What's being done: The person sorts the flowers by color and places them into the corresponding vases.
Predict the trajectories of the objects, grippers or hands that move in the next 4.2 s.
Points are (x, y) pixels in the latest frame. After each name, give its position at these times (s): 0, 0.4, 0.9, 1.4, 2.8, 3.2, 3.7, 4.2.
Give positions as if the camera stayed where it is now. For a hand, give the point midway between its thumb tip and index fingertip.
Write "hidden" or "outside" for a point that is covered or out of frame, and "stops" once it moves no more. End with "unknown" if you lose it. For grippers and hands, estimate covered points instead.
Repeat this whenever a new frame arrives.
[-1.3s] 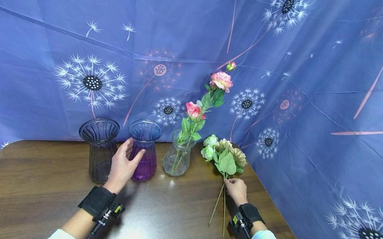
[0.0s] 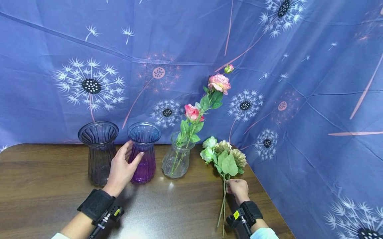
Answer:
beige flower with stem: (230, 169) (236, 166) (238, 155) (239, 140) (206, 98) (197, 84) (185, 70) (178, 62)
right hand: (232, 184) (239, 180) (239, 168) (239, 152) (205, 114) (195, 100) (183, 86) (175, 77)

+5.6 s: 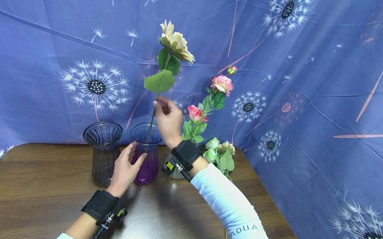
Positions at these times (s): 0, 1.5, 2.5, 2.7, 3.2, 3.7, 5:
beige flower with stem: (159, 89) (151, 108) (143, 116) (139, 117) (138, 119) (141, 119) (143, 120)
right hand: (157, 100) (150, 121) (148, 131) (147, 135) (147, 139) (152, 131) (197, 133)

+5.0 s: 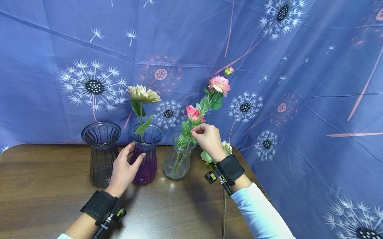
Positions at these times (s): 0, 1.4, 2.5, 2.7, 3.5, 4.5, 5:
beige flower with stem: (226, 149) (226, 149) (228, 164) (228, 164) (233, 159) (251, 128) (243, 97)
right hand: (195, 133) (231, 172) (229, 182) (228, 182) (233, 177) (243, 143) (231, 117)

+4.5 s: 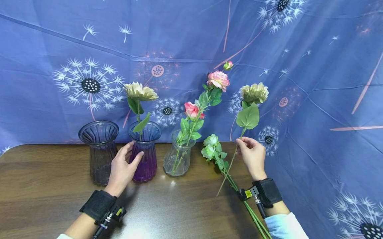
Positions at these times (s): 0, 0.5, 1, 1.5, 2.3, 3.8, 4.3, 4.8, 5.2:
beige flower with stem: (246, 125) (236, 91) (216, 60) (203, 47) (187, 53) (162, 98) (160, 107) (158, 110) (158, 112)
right hand: (243, 140) (230, 113) (207, 85) (192, 73) (179, 76) (159, 115) (158, 120) stops

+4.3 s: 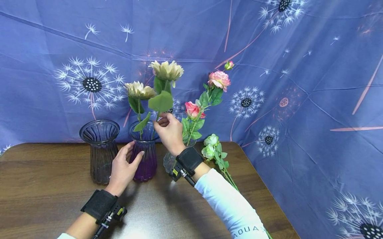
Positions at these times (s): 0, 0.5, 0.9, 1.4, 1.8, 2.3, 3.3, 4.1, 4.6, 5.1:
beige flower with stem: (160, 106) (159, 110) (159, 112) stops
left hand: (140, 148) (139, 148) (140, 148) (140, 148) (139, 148) (140, 148) (140, 148) (130, 152) (100, 154) (93, 147)
right hand: (158, 119) (157, 121) (157, 121) (159, 122) (159, 122) (161, 121) (172, 130) (208, 143) (221, 150) (228, 157)

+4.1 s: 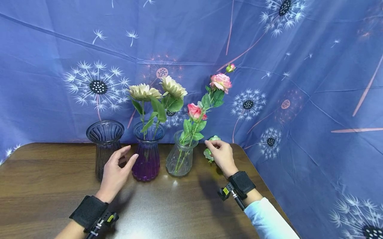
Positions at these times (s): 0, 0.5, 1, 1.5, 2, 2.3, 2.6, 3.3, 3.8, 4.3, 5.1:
pale green rose with stem: (209, 155) (209, 155) (209, 155) (209, 155) (223, 169) (223, 170) (224, 167) (238, 135) (246, 113) (228, 75) (167, 44)
left hand: (134, 152) (105, 153) (99, 146) (103, 147) stops
right hand: (210, 143) (222, 151) (230, 158) (234, 174) (234, 184) (234, 184) (236, 180) (248, 150) (251, 126) (227, 94) (170, 40)

